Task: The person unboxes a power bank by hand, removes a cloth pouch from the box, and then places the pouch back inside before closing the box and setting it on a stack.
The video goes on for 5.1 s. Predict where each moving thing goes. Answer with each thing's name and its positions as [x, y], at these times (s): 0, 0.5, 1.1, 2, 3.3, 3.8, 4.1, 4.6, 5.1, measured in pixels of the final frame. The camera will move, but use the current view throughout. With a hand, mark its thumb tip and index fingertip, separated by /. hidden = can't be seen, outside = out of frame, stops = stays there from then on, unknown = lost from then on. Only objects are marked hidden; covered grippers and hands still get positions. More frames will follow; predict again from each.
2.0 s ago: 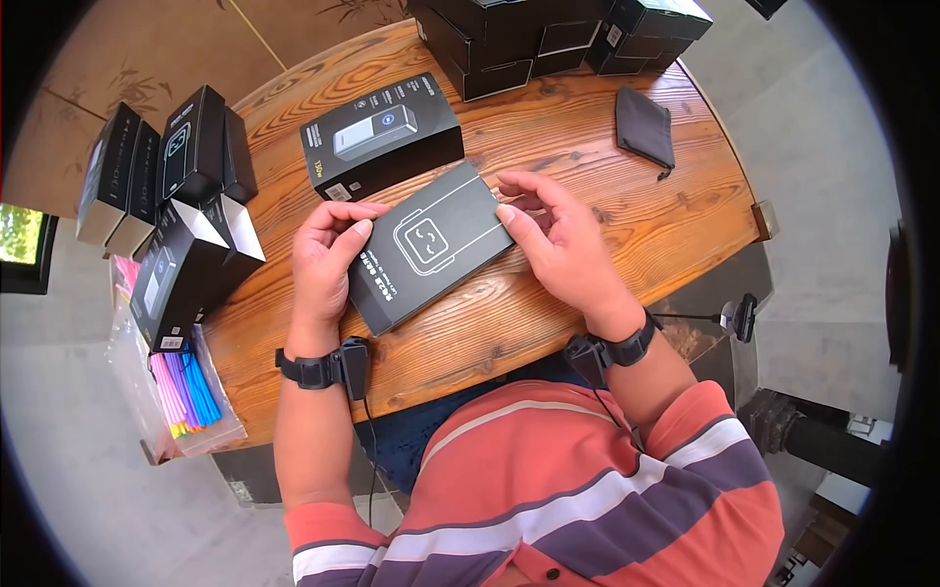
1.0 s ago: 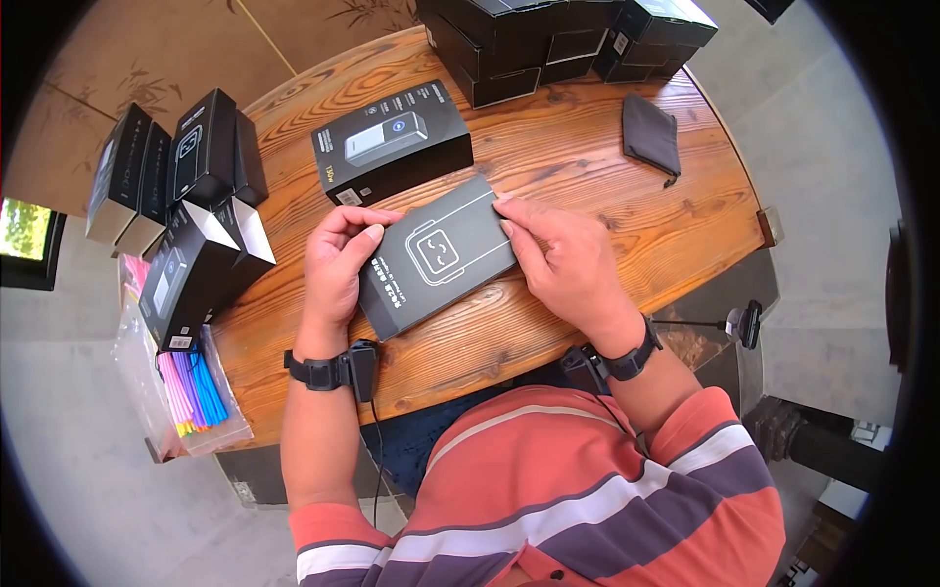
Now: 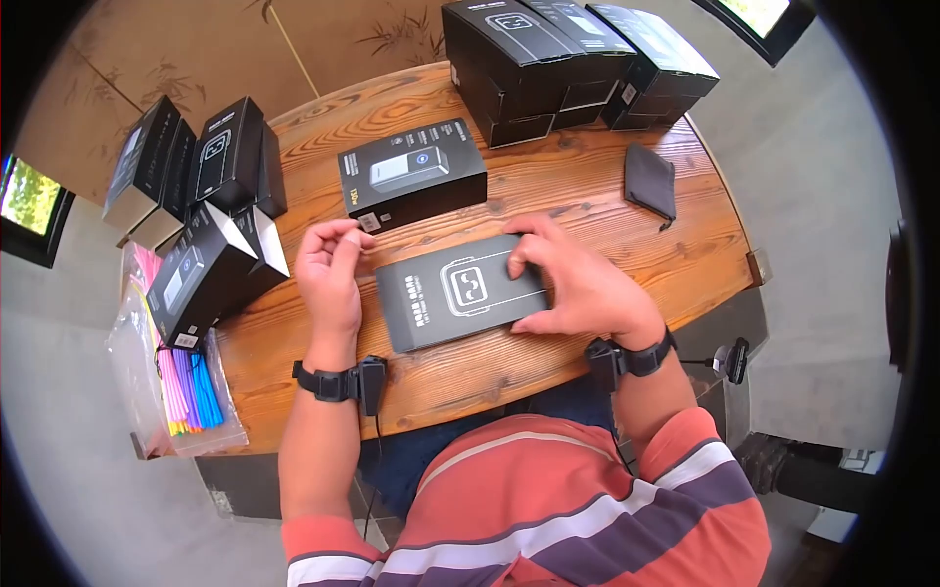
black inner box with robot face: [464, 291] [569, 258] [586, 241] [580, 232] hidden hidden hidden hidden hidden
black power bank box sleeve: [413, 173] [420, 181] [427, 204] [435, 209] [425, 139] [438, 107] [434, 95] stops
black inner box with robot face: [507, 47] [507, 47] [507, 47] [507, 47] [507, 47] [507, 47] [507, 47] [495, 43] [398, 149]
left hand: [353, 232]/[350, 220] [374, 221]/[377, 227] [342, 217]/[355, 233] [360, 227]/[367, 248] [383, 231]/[358, 203] [374, 227]/[363, 206] [363, 224]/[362, 211] [337, 218]/[349, 216] [279, 226]/[342, 195]
right hand: [526, 331]/[523, 276] [614, 312]/[630, 261] [633, 301]/[653, 250] [609, 290]/[634, 247] [456, 186]/[454, 156] [474, 167]/[476, 131] [509, 123]/[531, 110] [525, 94]/[511, 43] [496, 189]/[465, 170]

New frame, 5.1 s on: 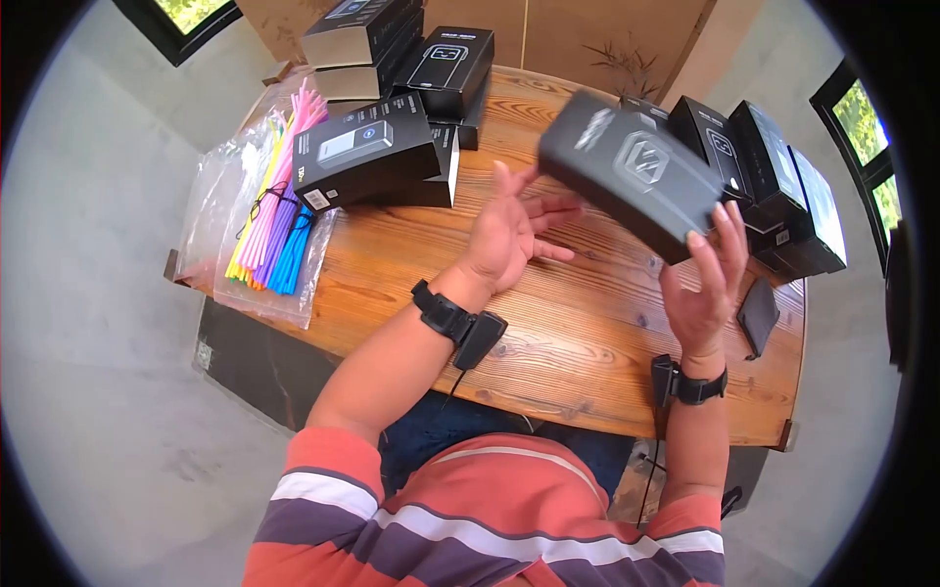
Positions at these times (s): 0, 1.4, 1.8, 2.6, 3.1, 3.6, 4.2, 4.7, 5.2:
black inner box with robot face: [632, 173] [636, 220] [667, 203] [665, 218] [680, 245] hidden hidden hidden hidden
black power bank box sleeve: [364, 150] [362, 137] [500, 134] [511, 142] [578, 185] [593, 215] [668, 135] stops
left hand: [506, 163]/[558, 174] [284, 155]/[276, 136] [408, 125]/[418, 111] [462, 124]/[451, 86] [557, 179]/[542, 116] [562, 175]/[548, 132] [580, 188]/[577, 157] [581, 194]/[581, 161] [586, 207]/[591, 175]
right hand: [684, 254]/[692, 231] [699, 246]/[692, 212] [727, 247]/[718, 217] [719, 248]/[726, 206] [717, 250]/[719, 209] [669, 264]/[665, 220] [693, 229]/[687, 223] [682, 237]/[684, 216] [701, 210]/[721, 171]

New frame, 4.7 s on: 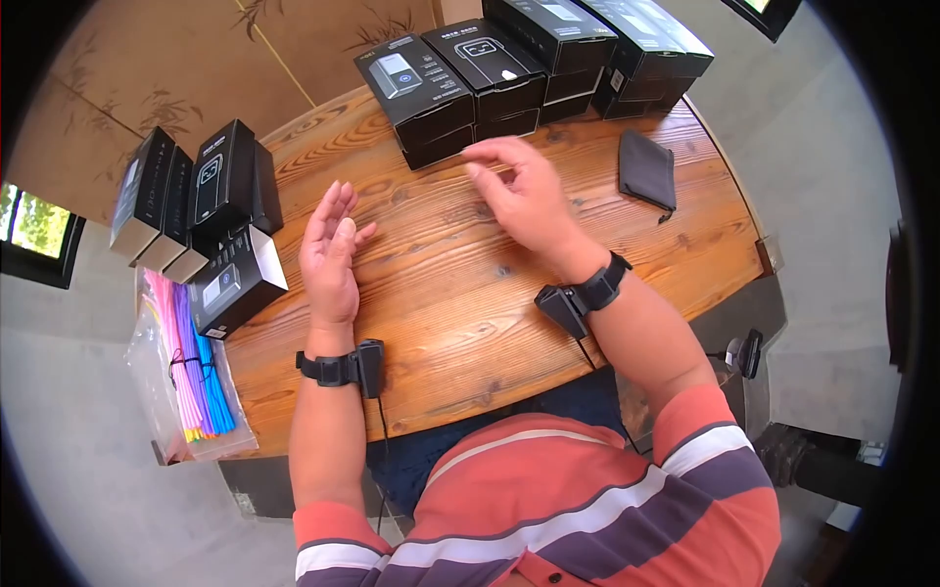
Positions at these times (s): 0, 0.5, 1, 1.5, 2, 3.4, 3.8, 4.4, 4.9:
black inner box with robot face: [485, 63] [479, 58] [497, 89] [526, 85] [411, 187] [420, 200] [424, 201] hidden hidden
black power bank box sleeve: [235, 282] [235, 282] [235, 282] [235, 282] [243, 280] [278, 219] [313, 207] [400, 206] [436, 119]
left hand: [344, 219]/[338, 184] [358, 224]/[352, 190] [357, 223]/[351, 192] [247, 239]/[248, 224] [205, 310]/[196, 313] [210, 242]/[211, 225] [254, 216]/[254, 206] [311, 214]/[319, 190] [286, 224]/[299, 201]
right hand: [468, 176]/[462, 152] [490, 128]/[478, 76] [496, 135]/[551, 79] [548, 134]/[580, 88] [506, 223]/[489, 153] [509, 250]/[484, 181] [487, 257]/[465, 182] [453, 276]/[434, 171] [486, 220]/[501, 124]

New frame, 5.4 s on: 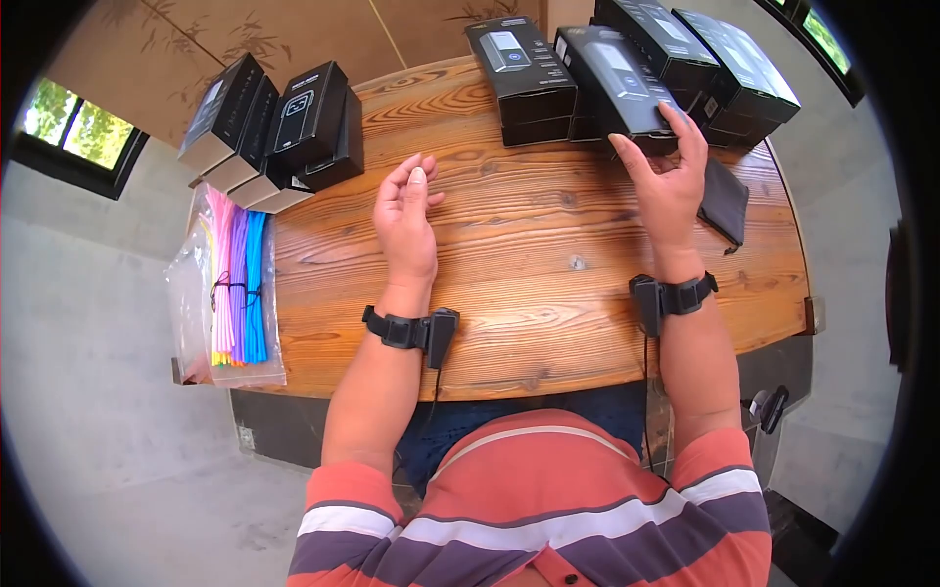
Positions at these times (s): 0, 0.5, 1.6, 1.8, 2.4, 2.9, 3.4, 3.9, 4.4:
black power bank box sleeve: [617, 85] [604, 86] [592, 62] stops
left hand: [416, 172]/[420, 156] [424, 173]/[428, 161] [478, 196]/[479, 192] stops
right hand: [615, 140]/[661, 103] [634, 139]/[661, 116] [588, 178]/[591, 165] stops

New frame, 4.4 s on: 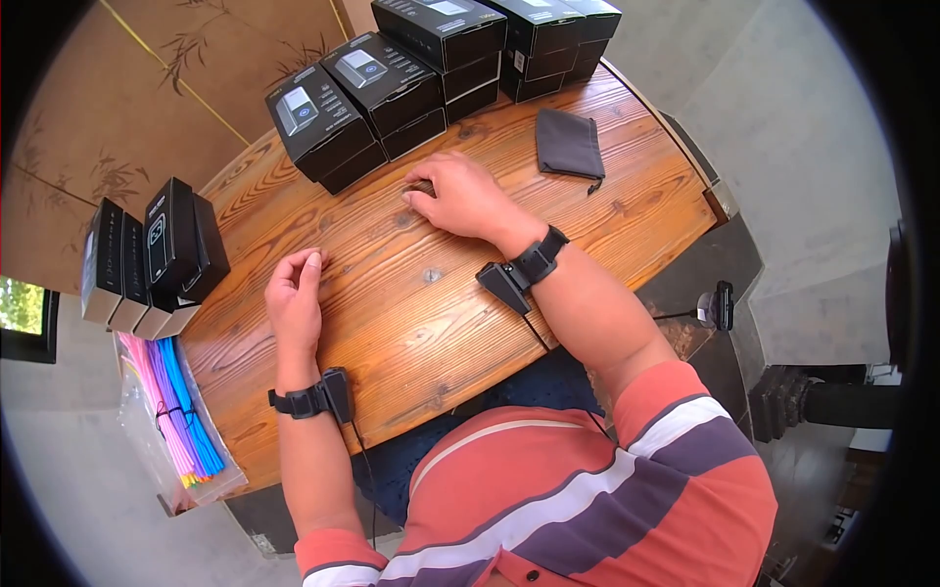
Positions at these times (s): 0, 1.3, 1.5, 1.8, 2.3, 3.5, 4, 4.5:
black inner box with robot face: [170, 235] [170, 235] [170, 235] [170, 235] [170, 235] [168, 231] [268, 252] [344, 276]
right hand: [409, 194]/[414, 180] [409, 195]/[411, 183] [408, 195]/[410, 183] [408, 178]/[411, 176] [403, 184]/[409, 186] [404, 186]/[407, 185] [398, 192]/[403, 192] [375, 230]/[356, 215]

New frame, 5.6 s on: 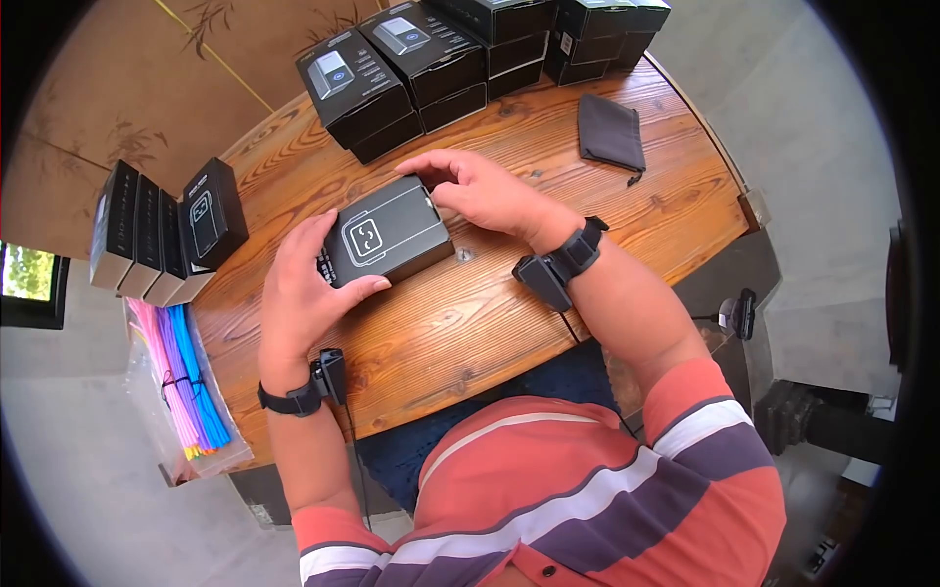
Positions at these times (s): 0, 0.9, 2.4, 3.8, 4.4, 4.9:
black inner box with robot face: [386, 235] [380, 231] [392, 251] [397, 255] [403, 265] [396, 275]
left hand: [375, 287]/[331, 214] [281, 271]/[250, 207] [243, 246]/[293, 265] [227, 255]/[273, 273] [242, 245]/[314, 262] [245, 241]/[305, 272]
right hand: [430, 199]/[396, 173] [436, 170]/[416, 146] [427, 195]/[407, 170] [437, 219]/[427, 192] [414, 199]/[425, 179] [435, 293]/[391, 199]

